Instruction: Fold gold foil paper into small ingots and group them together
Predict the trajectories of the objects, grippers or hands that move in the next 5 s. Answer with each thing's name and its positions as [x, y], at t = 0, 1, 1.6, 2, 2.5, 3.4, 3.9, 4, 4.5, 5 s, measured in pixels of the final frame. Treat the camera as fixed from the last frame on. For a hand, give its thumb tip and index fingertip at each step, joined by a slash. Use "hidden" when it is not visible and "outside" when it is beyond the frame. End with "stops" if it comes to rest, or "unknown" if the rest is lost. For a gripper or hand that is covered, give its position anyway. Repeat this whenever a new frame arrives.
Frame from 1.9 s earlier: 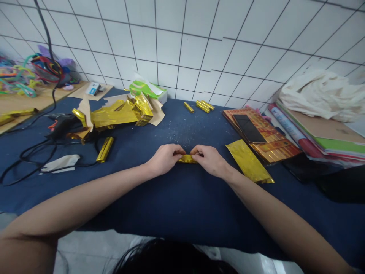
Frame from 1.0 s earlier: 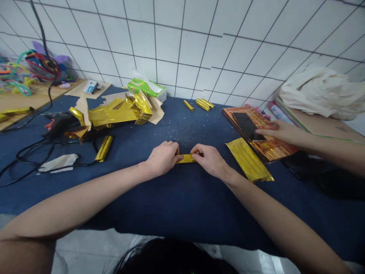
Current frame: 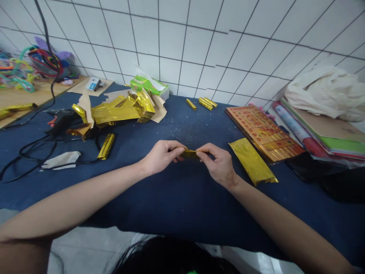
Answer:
small folded gold foil piece: [189, 153] [187, 158] [188, 164] [187, 157] [185, 160] [187, 171] [185, 164] [188, 167] [185, 160] [186, 159]
left hand: [185, 150]/[187, 153] [188, 157]/[186, 158] [187, 160]/[187, 164] [188, 152]/[184, 158] [185, 150]/[181, 158] [187, 158]/[182, 166] [185, 155]/[182, 163] [186, 159]/[184, 167] [183, 150]/[181, 159] [186, 145]/[180, 155]
right hand: [199, 152]/[197, 155] [197, 156]/[193, 161] [193, 162]/[192, 169] [196, 159]/[194, 165] [190, 162]/[197, 174] [186, 167]/[194, 178] [181, 175]/[189, 181] [179, 178]/[190, 182] [183, 169]/[188, 183] [187, 166]/[193, 181]

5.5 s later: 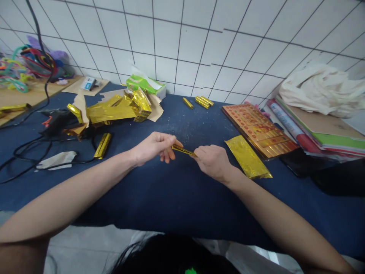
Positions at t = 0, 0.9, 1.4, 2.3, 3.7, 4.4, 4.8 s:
small folded gold foil piece: [185, 151] [186, 168] [186, 173] [183, 156] [184, 163] [182, 153] [182, 153]
left hand: [180, 138]/[180, 147] [180, 160]/[182, 161] [180, 160]/[180, 165] [179, 145]/[174, 154] [182, 158]/[179, 165] [175, 144]/[172, 152] [187, 152]/[179, 154]
right hand: [192, 155]/[198, 161] [184, 163]/[191, 174] [182, 165]/[191, 177] [188, 162]/[193, 171] [187, 163]/[193, 170] [190, 157]/[202, 168] [189, 158]/[196, 170]

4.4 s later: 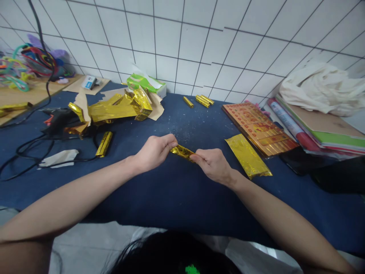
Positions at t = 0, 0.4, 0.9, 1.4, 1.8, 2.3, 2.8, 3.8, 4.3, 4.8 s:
small folded gold foil piece: [182, 151] [182, 151] [184, 154] [184, 155] [185, 160] [189, 167] [182, 159] [186, 147] [185, 148] [186, 162]
left hand: [175, 142]/[172, 150] [188, 149]/[180, 152] [187, 149]/[179, 153] [184, 146]/[177, 150] [186, 149]/[181, 158] [187, 155]/[181, 164] [181, 147]/[177, 157] [179, 145]/[178, 140] [183, 147]/[177, 149] [184, 155]/[179, 161]
right hand: [190, 155]/[202, 166] [190, 156]/[197, 168] [185, 163]/[192, 171] [185, 163]/[192, 168] [185, 163]/[190, 173] [186, 162]/[195, 172] [184, 163]/[191, 175] [193, 147]/[193, 150] [190, 152]/[195, 161] [185, 159]/[192, 164]

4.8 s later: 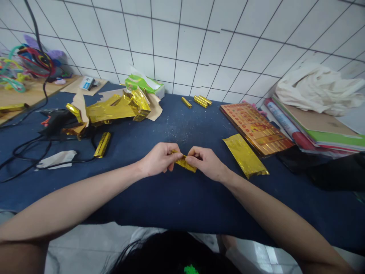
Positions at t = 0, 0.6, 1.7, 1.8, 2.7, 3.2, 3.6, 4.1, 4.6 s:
small folded gold foil piece: [184, 162] [182, 155] [187, 152] [186, 152] [184, 154] [186, 153] stops
left hand: [183, 155]/[178, 161] [178, 144]/[172, 154] [177, 148]/[175, 140] [179, 157]/[180, 145] [174, 158]/[174, 161] [175, 156]/[176, 158] [175, 155]/[177, 157] [175, 152]/[173, 154] [176, 156]/[177, 157]
right hand: [183, 159]/[190, 164] [187, 154]/[195, 166] [192, 153]/[199, 163] [192, 153]/[200, 164] [190, 165]/[189, 164] [191, 161]/[190, 163] [193, 157]/[191, 159] [194, 156]/[193, 157] [194, 157]/[194, 159]

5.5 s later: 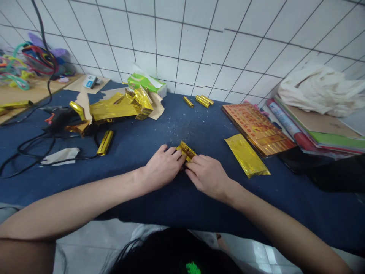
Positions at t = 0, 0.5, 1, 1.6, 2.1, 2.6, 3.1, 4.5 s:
left hand: [181, 166]/[185, 158] [183, 168]/[189, 160] [187, 164]/[183, 161] [176, 165]/[180, 164] [173, 161]/[180, 163] [177, 157]/[184, 156] [176, 156]/[183, 157] [176, 158]/[184, 159]
right hand: [187, 169]/[189, 170] [191, 169]/[185, 167] [197, 154]/[194, 156] [193, 160]/[188, 163] [195, 159]/[190, 161] [195, 158]/[191, 161] [191, 162]/[189, 162] [192, 159]/[190, 159]

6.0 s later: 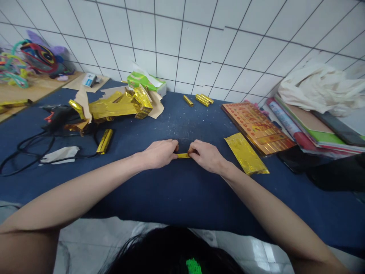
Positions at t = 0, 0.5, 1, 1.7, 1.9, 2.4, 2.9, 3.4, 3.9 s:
small folded gold foil piece: [182, 156] [187, 151] [191, 145] [183, 150] [187, 152] [186, 154] [184, 153] [187, 148] [190, 142]
left hand: [176, 155]/[176, 153] [176, 150]/[177, 151] [192, 141]/[188, 141] [196, 154]/[188, 156] [193, 148]/[189, 153] [195, 152]/[188, 158] [190, 142]/[184, 151] [182, 143]/[184, 140] [191, 143]/[186, 145]
right hand: [193, 153]/[191, 156] [190, 155]/[194, 158] [198, 151]/[199, 160] [188, 159]/[189, 168] [189, 159]/[191, 170] [186, 163]/[188, 173] [186, 163]/[192, 174] [191, 152]/[194, 161] [194, 151]/[198, 164]

